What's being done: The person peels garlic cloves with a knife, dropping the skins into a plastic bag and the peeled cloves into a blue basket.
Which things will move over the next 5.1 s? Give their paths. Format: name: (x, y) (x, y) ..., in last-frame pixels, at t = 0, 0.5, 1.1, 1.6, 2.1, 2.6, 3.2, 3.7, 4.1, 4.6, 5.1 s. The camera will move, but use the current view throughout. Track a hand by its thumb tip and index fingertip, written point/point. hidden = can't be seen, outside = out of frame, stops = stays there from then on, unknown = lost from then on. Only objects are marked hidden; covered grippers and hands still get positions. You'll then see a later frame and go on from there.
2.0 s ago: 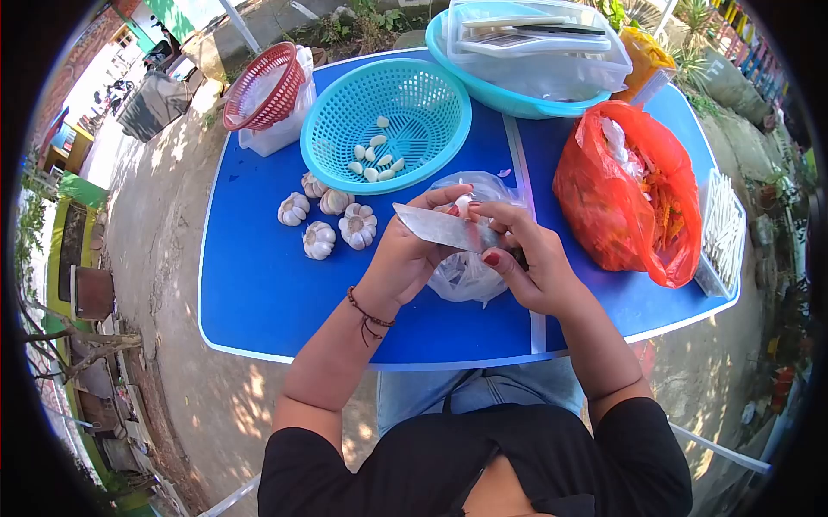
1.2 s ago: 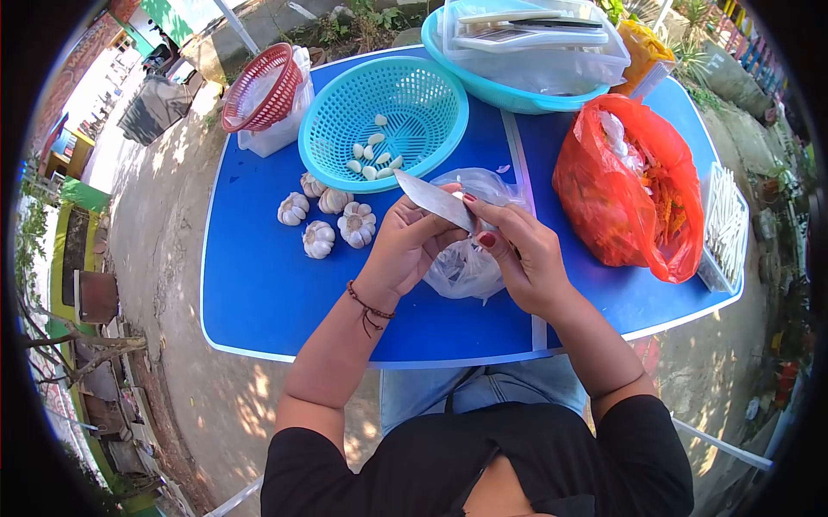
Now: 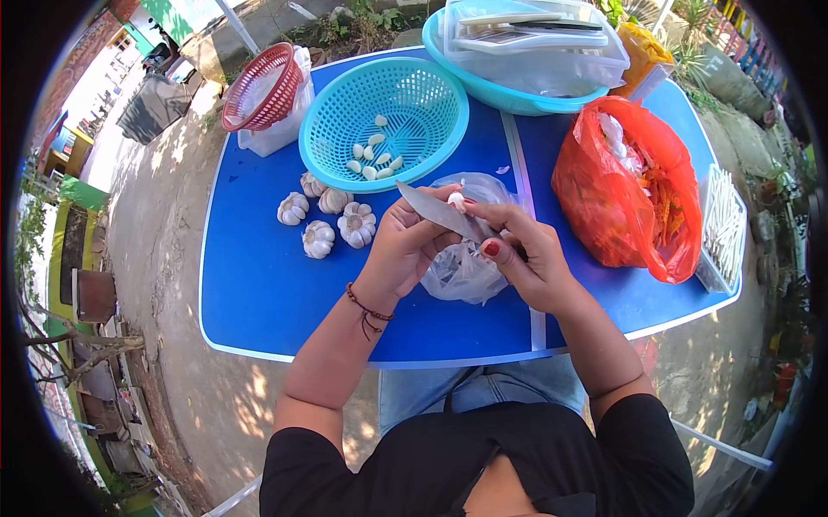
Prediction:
kitchen knife with wooden handle: (461, 224) (466, 227) (466, 214) (467, 225) (466, 223) (503, 193) (469, 215) (476, 203) (473, 214) (478, 209) (479, 198)
garlic clove: (457, 202) (454, 207) (458, 206) (452, 208) (455, 208) (469, 222) (459, 204) (460, 204) (458, 202) (456, 199) (466, 208)
left hand: (442, 210)/(453, 185) (443, 210)/(455, 192) (447, 211)/(458, 199) (441, 210)/(452, 198) (444, 213)/(454, 202) (462, 232)/(467, 207) (457, 222)/(452, 199) (456, 221)/(452, 201) (455, 218)/(452, 196) (453, 209)/(449, 183) (455, 215)/(461, 191)
right hand: (484, 246)/(472, 207) (492, 244)/(472, 215) (492, 237)/(472, 210) (489, 247)/(468, 210) (488, 244)/(470, 214) (518, 204)/(492, 185) (493, 230)/(471, 200) (498, 223)/(477, 194) (498, 227)/(472, 201) (500, 220)/(472, 199) (498, 218)/(482, 193)

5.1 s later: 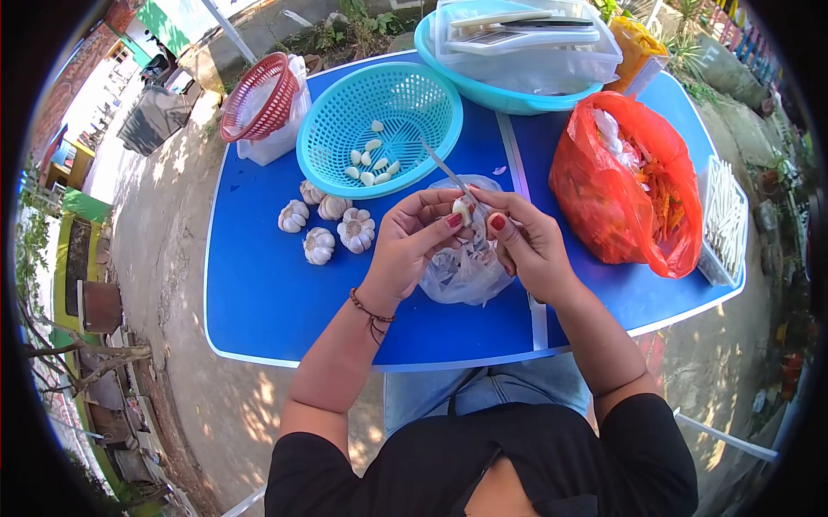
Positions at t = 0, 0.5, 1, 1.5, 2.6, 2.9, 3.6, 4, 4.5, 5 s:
kitchen knife with wooden handle: (474, 200) (476, 205) (457, 225) (469, 207) (454, 230) (452, 224) (487, 185) (475, 202) (455, 236) (462, 214)
garlic clove: (462, 211) (444, 200) (445, 206) (454, 215) (447, 209) (451, 208) (467, 225) (447, 206) (453, 214) (450, 218)
left hand: (451, 218)/(456, 194) (436, 210)/(436, 187) (440, 222)/(438, 193) (442, 221)/(448, 204) (441, 223)/(441, 190) (441, 226)/(438, 195) (458, 239)/(464, 209) (442, 221)/(441, 191) (442, 233)/(443, 198) (445, 225)/(450, 201)
right hand: (494, 219)/(477, 195) (490, 231)/(481, 205) (479, 247)/(466, 208) (493, 226)/(479, 198) (480, 253)/(471, 210) (477, 250)/(466, 208) (505, 214)/(500, 179) (490, 231)/(487, 202) (476, 258)/(473, 208) (485, 240)/(473, 203)

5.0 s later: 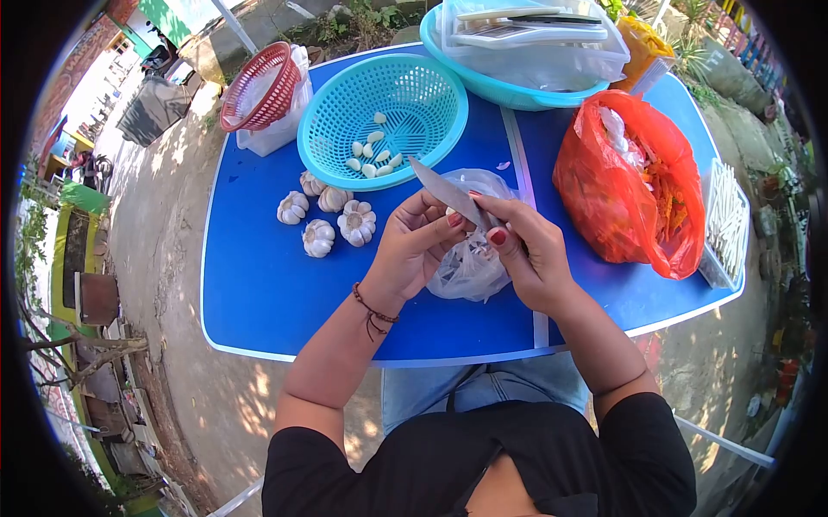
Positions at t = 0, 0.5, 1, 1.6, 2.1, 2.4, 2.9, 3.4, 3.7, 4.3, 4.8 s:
kitchen knife with wooden handle: (467, 208) (475, 205) (468, 222) (478, 212) (471, 214) (471, 222) (471, 220) (472, 212) (472, 215) (491, 203) (468, 214)
right hand: (490, 235)/(479, 197) (499, 227)/(484, 200) (495, 241)/(476, 212) (507, 232)/(486, 198) (498, 235)/(474, 206) (499, 238)/(469, 209) (501, 235)/(473, 201) (494, 232)/(475, 201) (503, 229)/(475, 198) (507, 219)/(485, 188) (493, 237)/(471, 195)

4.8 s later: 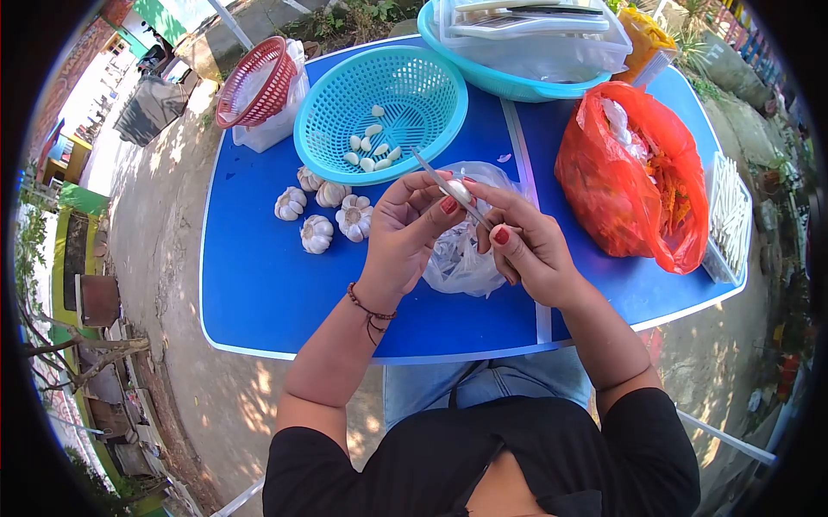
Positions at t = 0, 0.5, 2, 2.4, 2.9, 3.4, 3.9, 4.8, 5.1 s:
right hand: (495, 231)/(472, 188) (495, 226)/(474, 187) (500, 222)/(472, 186) (500, 222)/(472, 189) (501, 218)/(474, 186) (503, 217)/(475, 186) (507, 215)/(473, 188) (510, 214)/(475, 183) (502, 216)/(474, 186)

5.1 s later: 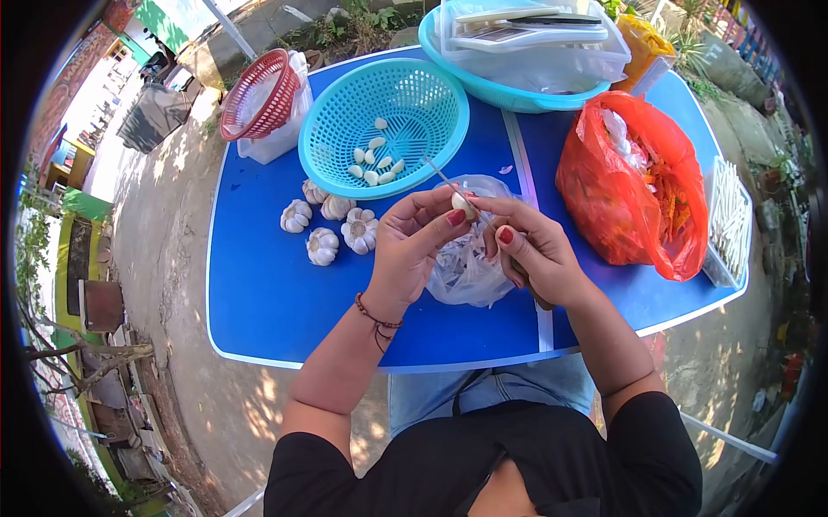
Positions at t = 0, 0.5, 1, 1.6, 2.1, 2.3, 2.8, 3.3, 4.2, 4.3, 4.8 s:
kitchen knife with wooden handle: (476, 212) (496, 188) (474, 215) (474, 212) (473, 211) (475, 212) (496, 208) (478, 210) (475, 213) stops
left hand: (452, 216)/(452, 189) (447, 210)/(455, 184) (455, 222)/(455, 194) (453, 223)/(450, 196) (450, 219)/(452, 206) (451, 225)/(453, 211) (455, 227)/(460, 197) (448, 211)/(450, 197) (439, 209)/(441, 202) stops
right hand: (503, 231)/(476, 201) (518, 210)/(493, 187) (498, 233)/(477, 197) (499, 231)/(475, 196) (496, 233)/(478, 204) (501, 232)/(476, 214) (516, 219)/(482, 197) (497, 232)/(474, 205) stops

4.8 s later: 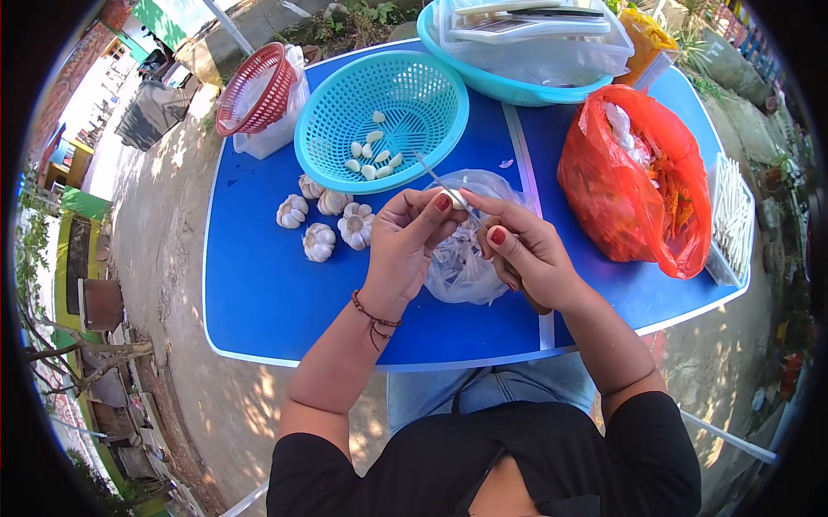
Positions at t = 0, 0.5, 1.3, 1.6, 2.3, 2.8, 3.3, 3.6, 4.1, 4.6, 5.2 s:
right hand: (495, 230)/(470, 198) (500, 226)/(471, 196) (503, 223)/(471, 192) (501, 224)/(469, 199) (503, 223)/(472, 199) (508, 218)/(476, 196) (500, 229)/(468, 195) (501, 228)/(471, 193) (495, 230)/(470, 198) (500, 229)/(470, 197) (503, 221)/(475, 191)

